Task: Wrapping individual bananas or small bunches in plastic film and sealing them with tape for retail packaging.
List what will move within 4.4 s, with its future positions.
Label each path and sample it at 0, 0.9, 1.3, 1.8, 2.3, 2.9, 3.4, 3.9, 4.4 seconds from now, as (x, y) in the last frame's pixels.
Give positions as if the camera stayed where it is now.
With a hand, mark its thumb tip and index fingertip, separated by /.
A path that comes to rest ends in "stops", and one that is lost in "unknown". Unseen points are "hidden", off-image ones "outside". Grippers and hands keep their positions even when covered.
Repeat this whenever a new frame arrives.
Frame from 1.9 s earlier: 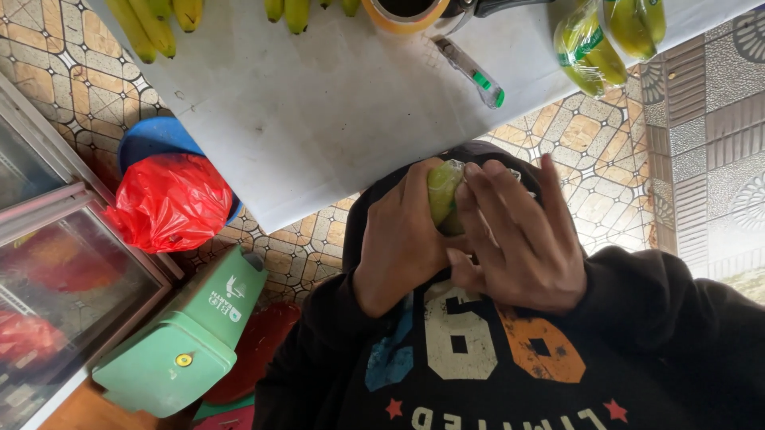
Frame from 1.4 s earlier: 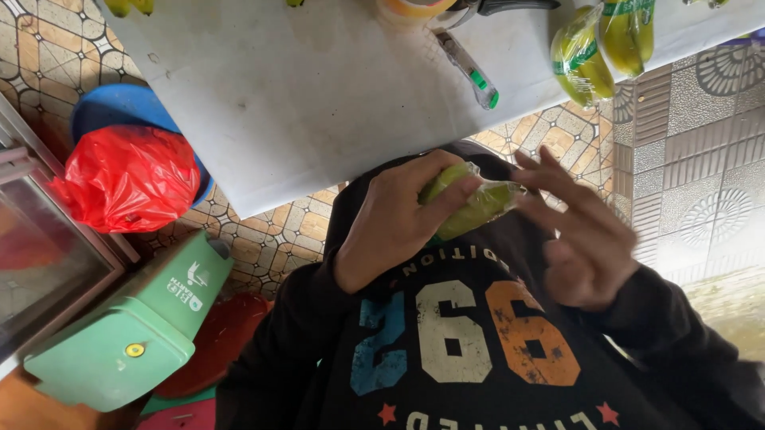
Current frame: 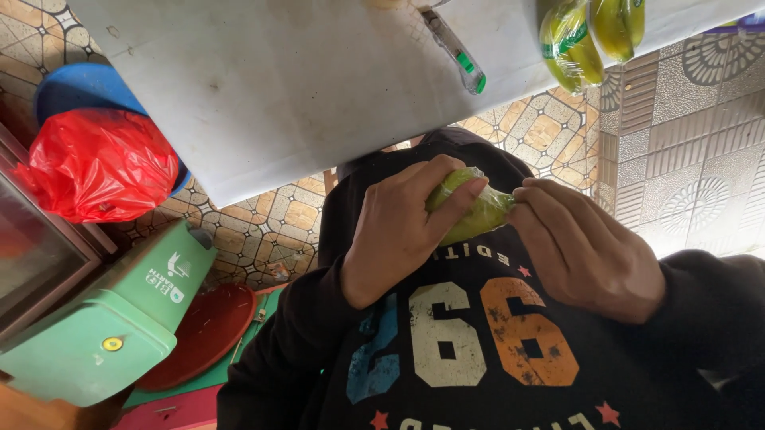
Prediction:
film-wrapped pair of bananas: (469, 205) (435, 167) (449, 160) (459, 163) (462, 169) (478, 147) (487, 138) (500, 150) (492, 156)
left hand: (478, 188)/(466, 184) (460, 196)/(430, 148) (467, 188)/(440, 142) (478, 185)/(457, 139) (482, 190)/(466, 147) (503, 169)/(476, 119) (515, 160)/(467, 95) (513, 148)/(478, 123) (483, 150)/(466, 149)
right hand: (516, 212)/(517, 202) (481, 181)/(479, 166) (478, 168)/(481, 152) (485, 164)/(487, 160) (504, 161)/(500, 163) (515, 130)/(495, 98) (516, 160)/(504, 56) (491, 181)/(498, 79) (476, 191)/(482, 92)

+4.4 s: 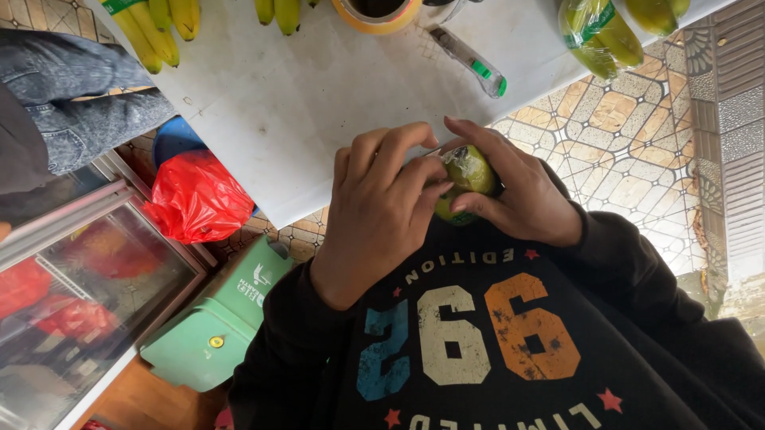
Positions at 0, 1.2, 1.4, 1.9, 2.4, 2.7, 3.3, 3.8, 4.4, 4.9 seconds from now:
film-wrapped pair of bananas: (464, 182) (464, 185) (462, 182) (469, 183) (475, 190) (484, 189) (478, 179) (487, 163) (468, 154) (449, 182)
left hand: (447, 180)/(435, 179) (448, 178)/(448, 180) (445, 171)/(444, 176) (454, 181)/(458, 146) (459, 186)/(459, 184) (471, 196)/(468, 186) (461, 198)/(457, 188) (482, 214)/(480, 173) (479, 149)/(473, 120) (459, 106)/(452, 125)
right hand: (455, 213)/(454, 121) (462, 184)/(457, 161) (458, 181)/(455, 154) (466, 183)/(464, 157) (468, 190)/(470, 166) (479, 197)/(472, 164) (479, 177)/(464, 154) (491, 162)/(472, 139) (467, 154)/(457, 98) (456, 166)/(446, 119)

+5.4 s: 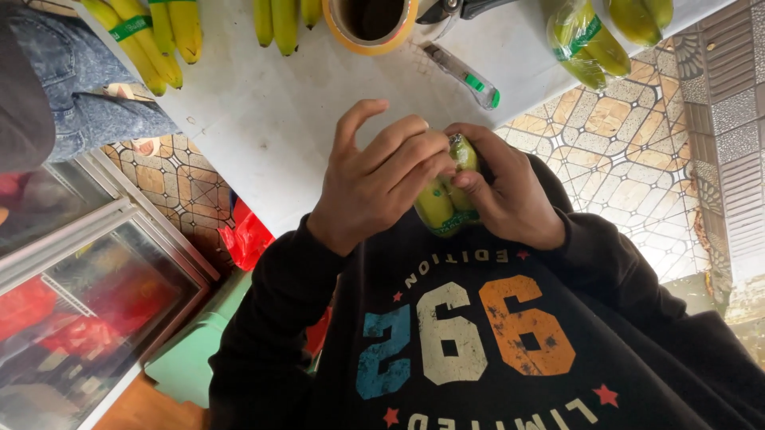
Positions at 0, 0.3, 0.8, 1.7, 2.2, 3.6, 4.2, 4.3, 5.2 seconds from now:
film-wrapped pair of bananas: (449, 189) (440, 194) (432, 207) (443, 196) (445, 195) (435, 205) (441, 196) (443, 191) (411, 205)
left hand: (452, 150)/(440, 157) (448, 171)/(439, 169) (440, 188)/(434, 152) (430, 182)/(429, 173) (433, 179)/(422, 175) (409, 193)/(414, 192) (436, 214)/(411, 129) (481, 239)/(428, 129) (440, 220)/(405, 163)
right hand: (458, 180)/(447, 134) (454, 182)/(441, 142) (446, 196)/(431, 158) (456, 186)/(432, 151) (451, 187)/(428, 137) (446, 184)/(429, 163) (482, 162)/(450, 137) (484, 169)/(459, 142) (427, 184)/(423, 182)

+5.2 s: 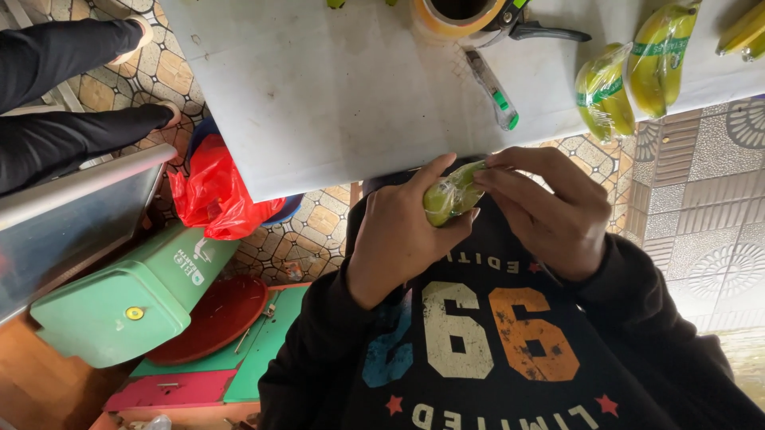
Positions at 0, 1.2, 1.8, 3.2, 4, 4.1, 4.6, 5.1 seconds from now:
film-wrapped pair of bananas: (454, 193) (440, 161) (418, 164) (439, 202) (461, 205) (459, 200) (452, 196) (360, 158)
left hand: (475, 216)/(454, 152) (464, 194)/(437, 128) (458, 190)/(427, 124) (468, 223)/(450, 149) (480, 229)/(464, 151) (478, 222)/(464, 148) (478, 212)/(460, 148) (393, 154)/(374, 133)
right hand: (483, 177)/(482, 173) (470, 159)/(464, 154) (453, 167)/(457, 161) (477, 200)/(471, 185) (496, 224)/(491, 203) (491, 203)/(494, 199) (486, 207)/(475, 139) (470, 132)/(477, 120)

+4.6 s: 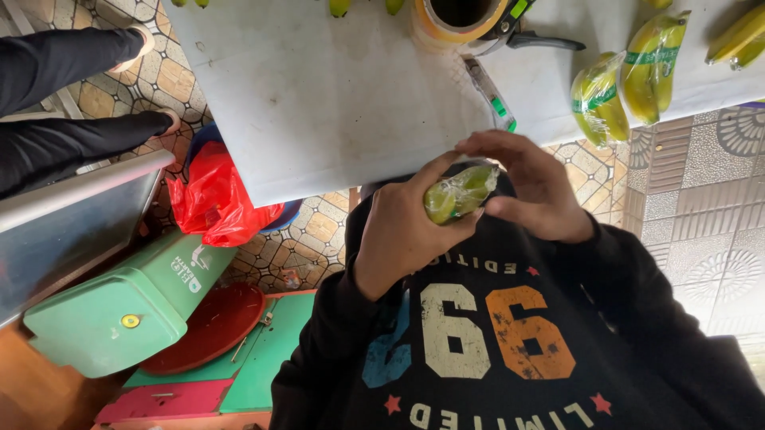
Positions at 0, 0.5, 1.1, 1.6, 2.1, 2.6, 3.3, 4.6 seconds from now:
film-wrapped pair of bananas: (459, 192) (369, 154) (417, 120) (405, 110) (413, 115) stops
roll of plastic film: (460, 17) (460, 17) (460, 17) (460, 17) outside (569, 91) (576, 104) (604, 93)
utility knife with green slider: (491, 96) (491, 96) (491, 96) (505, 76) (518, 70) (564, 80) (586, 144) (588, 136)
left hand: (481, 212)/(463, 150) (395, 158)/(377, 137) (439, 109)/(421, 101) (421, 97)/(386, 78) (497, 41)/(474, 11) (477, 181)/(454, 183) (463, 140)/(436, 95) (550, 125)/(556, 117)
right hand: (489, 207)/(478, 141) (470, 137)/(477, 125) (465, 118)/(483, 92) (501, 98)/(512, 76) (506, 91)/(518, 72) (539, 85)/(527, 113) (550, 136)/(550, 146) (555, 145)/(559, 127)

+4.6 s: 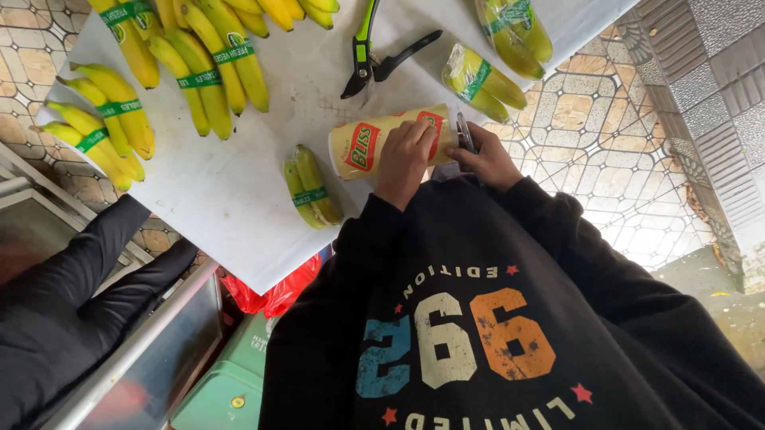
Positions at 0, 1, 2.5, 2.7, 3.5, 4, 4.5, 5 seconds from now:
utility knife with green slider: (466, 135) (465, 139) (465, 133) (463, 131) (461, 136) (463, 136) (455, 112) (461, 115)
left hand: (433, 138)/(433, 130) (439, 131)/(437, 128) (445, 132)/(439, 130) (440, 131)/(437, 127) (440, 128)/(436, 129) (438, 113)/(431, 117) (434, 117)/(429, 117) (418, 135)/(415, 133)
right hand: (448, 152)/(446, 132) (447, 154)/(448, 136) (449, 144)/(451, 142) (448, 143)/(451, 145) (445, 146)/(452, 149) (444, 148)/(455, 147) (435, 123)/(440, 115) (436, 120)/(441, 117)

